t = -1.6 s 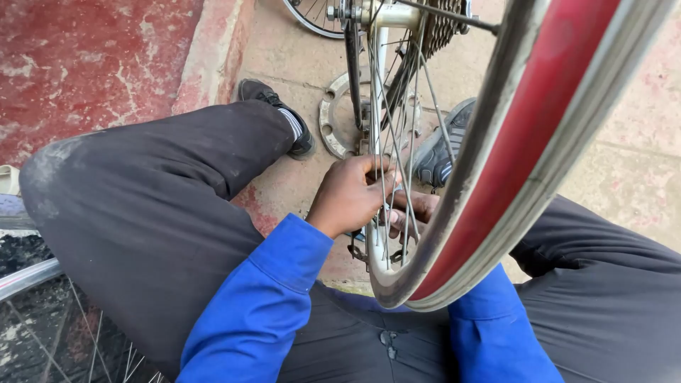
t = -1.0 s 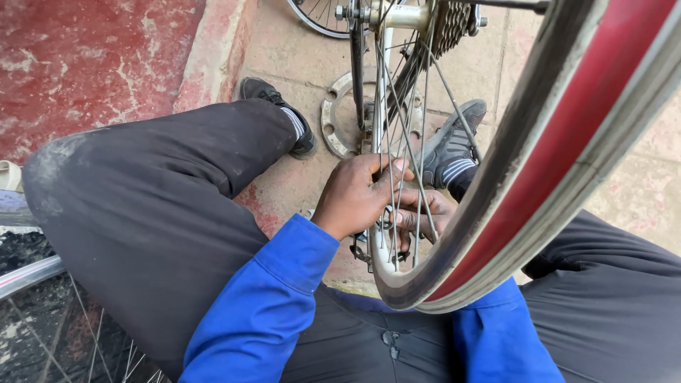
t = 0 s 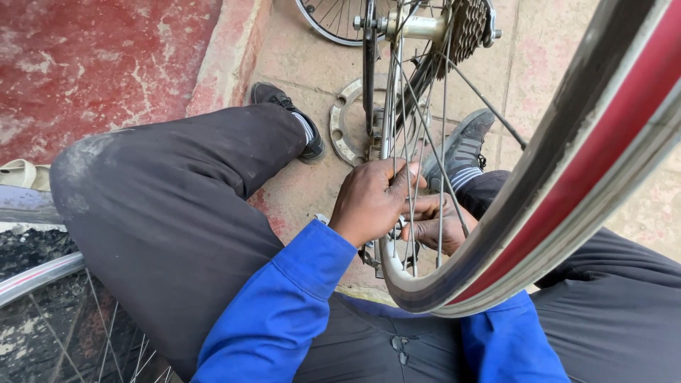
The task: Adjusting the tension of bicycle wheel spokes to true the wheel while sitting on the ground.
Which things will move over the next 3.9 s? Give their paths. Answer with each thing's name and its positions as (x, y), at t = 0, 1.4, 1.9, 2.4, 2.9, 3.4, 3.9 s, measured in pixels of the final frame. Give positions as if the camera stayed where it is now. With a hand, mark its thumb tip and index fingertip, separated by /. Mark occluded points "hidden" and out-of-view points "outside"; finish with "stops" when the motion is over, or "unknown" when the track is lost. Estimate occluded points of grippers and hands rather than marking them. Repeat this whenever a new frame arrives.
bicycle wheel with red rim tape: (553, 170) (557, 166) (549, 166) (555, 163) (539, 166) (541, 166) (552, 168)
left hand: (413, 165)/(408, 197) (415, 166)/(411, 197) (413, 167)/(411, 200) (414, 164)/(408, 199) (412, 167)/(409, 194) (408, 151)/(400, 166) (406, 151)/(401, 162)
right hand: (404, 234)/(391, 211) (410, 244)/(394, 216) (408, 242)/(391, 217) (400, 240)/(390, 218) (401, 240)/(390, 216) (400, 244)/(391, 218) (390, 233)/(389, 217)

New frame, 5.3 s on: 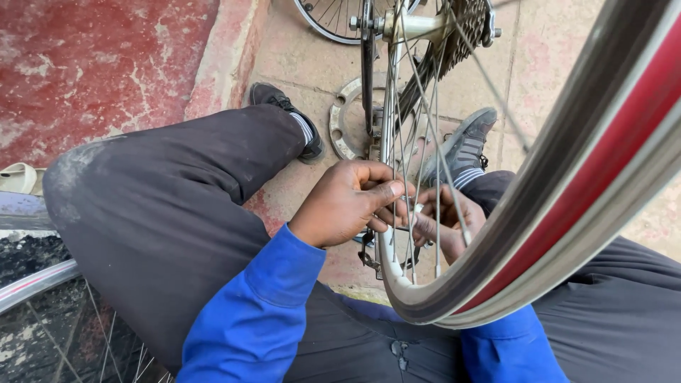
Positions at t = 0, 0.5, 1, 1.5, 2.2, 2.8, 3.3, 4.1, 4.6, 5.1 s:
bicycle wheel with red rim tape: (569, 176) (557, 173) (556, 175) (557, 174) (566, 172) (558, 173) (561, 171) (552, 171) (560, 173) (570, 173)
small metal spoke wrench: (415, 216) (394, 224) (394, 224) (390, 224) (389, 223) (390, 229) (391, 224) (389, 232) (400, 222) (400, 229)
left hand: (399, 186)/(405, 192) (392, 185)/(398, 187) (391, 185)/(395, 186) (391, 185)/(395, 186) (390, 185)/(393, 184) (391, 183)/(393, 185) (394, 184)/(396, 186) (386, 179)/(394, 185) (386, 186)/(394, 181) (395, 192)/(400, 189)
right hand: (408, 216)/(418, 203) (392, 236)/(396, 214) (394, 235)/(395, 215) (382, 240)/(395, 216) (377, 236)/(392, 219) (372, 238)/(388, 218) (383, 233)/(387, 231) (388, 243)/(385, 222) (408, 219)/(405, 202) (407, 238)/(404, 219)

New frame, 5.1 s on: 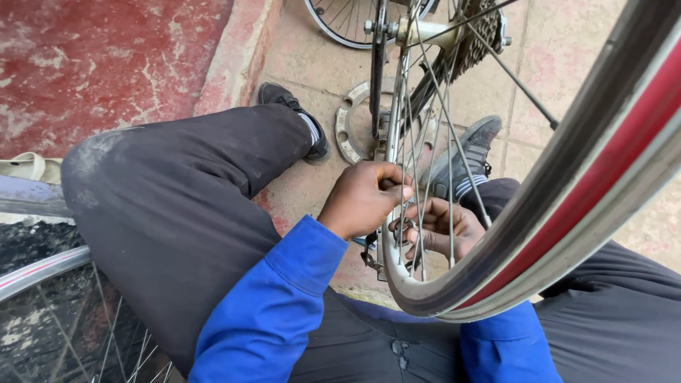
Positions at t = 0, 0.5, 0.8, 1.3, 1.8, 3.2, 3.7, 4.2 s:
bicycle wheel with red rim tape: (575, 179) (578, 176) (585, 173) (589, 176) (590, 174) (587, 176) stops
small metal spoke wrench: (405, 228) (405, 231) (403, 232) (407, 237) (404, 236) (446, 203) (398, 222) (397, 223)
left hand: (403, 191)/(408, 188) (408, 195)/(411, 194) (409, 192)/(412, 194) (414, 197)/(417, 196) (409, 194)/(413, 194) (396, 191)/(394, 191) (396, 192)/(394, 196) (393, 195)/(393, 197)
right hand: (412, 236)/(409, 219) (411, 243)/(405, 221) (410, 242)/(401, 219) (411, 247)/(401, 227) (405, 244)/(404, 230) (434, 208)/(441, 192) (400, 230)/(406, 214) (400, 234)/(402, 216)

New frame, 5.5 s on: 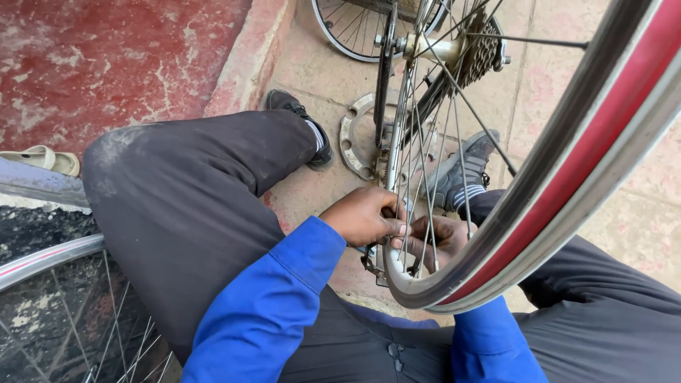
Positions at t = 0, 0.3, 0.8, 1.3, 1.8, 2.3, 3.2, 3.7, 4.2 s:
bicycle wheel with red rim tape: (555, 176) (566, 178) (573, 179) (590, 186) (591, 192) (594, 190) (594, 188) (598, 186) (580, 183)
small metal spoke wrench: (398, 236) (400, 234) (402, 229) (405, 225) (449, 206) (425, 222) (412, 229) (411, 231) (405, 231)
left hand: (407, 224)/(404, 222) (406, 227)/(404, 224) (409, 224)/(406, 226) (406, 200)/(400, 199) (409, 186)/(414, 191) (413, 193)/(420, 205) (413, 191)/(416, 201) (414, 191)/(417, 204) (414, 184)/(408, 213)
right hand: (397, 241)/(410, 240) (395, 238)/(409, 243) (403, 230)/(419, 246) (403, 231)/(416, 219) (443, 209)/(456, 199) (424, 228)/(428, 208) (414, 237)/(415, 220) (410, 242)/(413, 223) (402, 240)/(405, 227)

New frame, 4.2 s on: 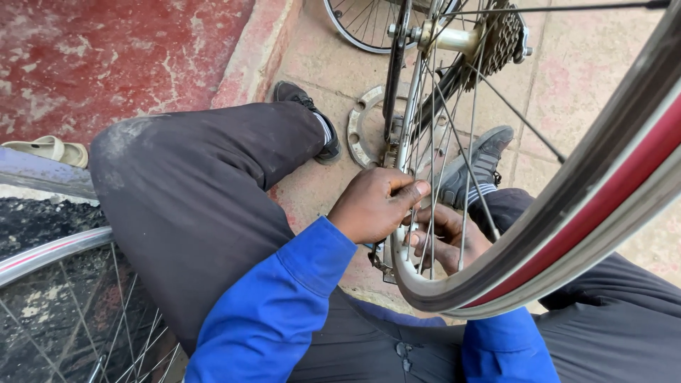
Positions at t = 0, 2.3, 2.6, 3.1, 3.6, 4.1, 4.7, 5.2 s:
bicycle wheel with red rim tape: (596, 183) (587, 179) (587, 179) (602, 189) (599, 191) (608, 188) (618, 190) (614, 191)
small metal spoke wrench: (411, 230) (411, 228) (413, 229) (411, 228) (450, 218) (447, 221) (420, 238) (416, 237)
left hand: (421, 183)/(415, 212) (428, 380)/(432, 375) (384, 196)/(382, 198) (413, 181)/(416, 191) (412, 189)/(409, 189) (416, 191)/(413, 198) stops
right hand: (407, 240)/(411, 226) (404, 236)/(418, 226) (400, 239)/(416, 228) (396, 241)/(411, 231) (442, 215)/(451, 206) (434, 216)/(443, 205) (410, 239)/(422, 228) (413, 231)/(421, 225)

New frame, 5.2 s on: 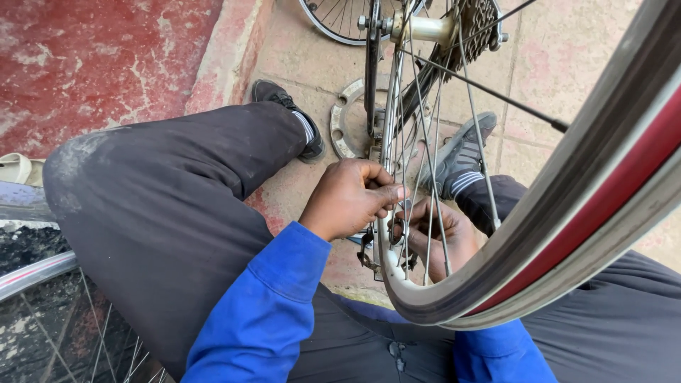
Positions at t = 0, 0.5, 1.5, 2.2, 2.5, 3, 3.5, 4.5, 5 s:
bicycle wheel with red rim tape: (591, 181) (589, 180) (590, 182) (583, 184) (577, 187) (546, 183) (543, 182) (568, 183) (567, 185)
left hand: (397, 192)/(393, 196) (396, 191)/(393, 195) (396, 225)/(395, 229) (397, 228)/(388, 216) (397, 223)/(393, 215) (393, 215)/(388, 209) (404, 197)/(397, 178) (413, 203)/(406, 191) (410, 201)/(404, 191)
right hand: (396, 229)/(405, 223) (404, 229)/(404, 221) (384, 237)/(398, 237) (384, 228)/(399, 233) (382, 219)/(390, 233) (383, 238)/(386, 229) (414, 214)/(417, 201) (406, 232)/(403, 222) (408, 233)/(403, 223)

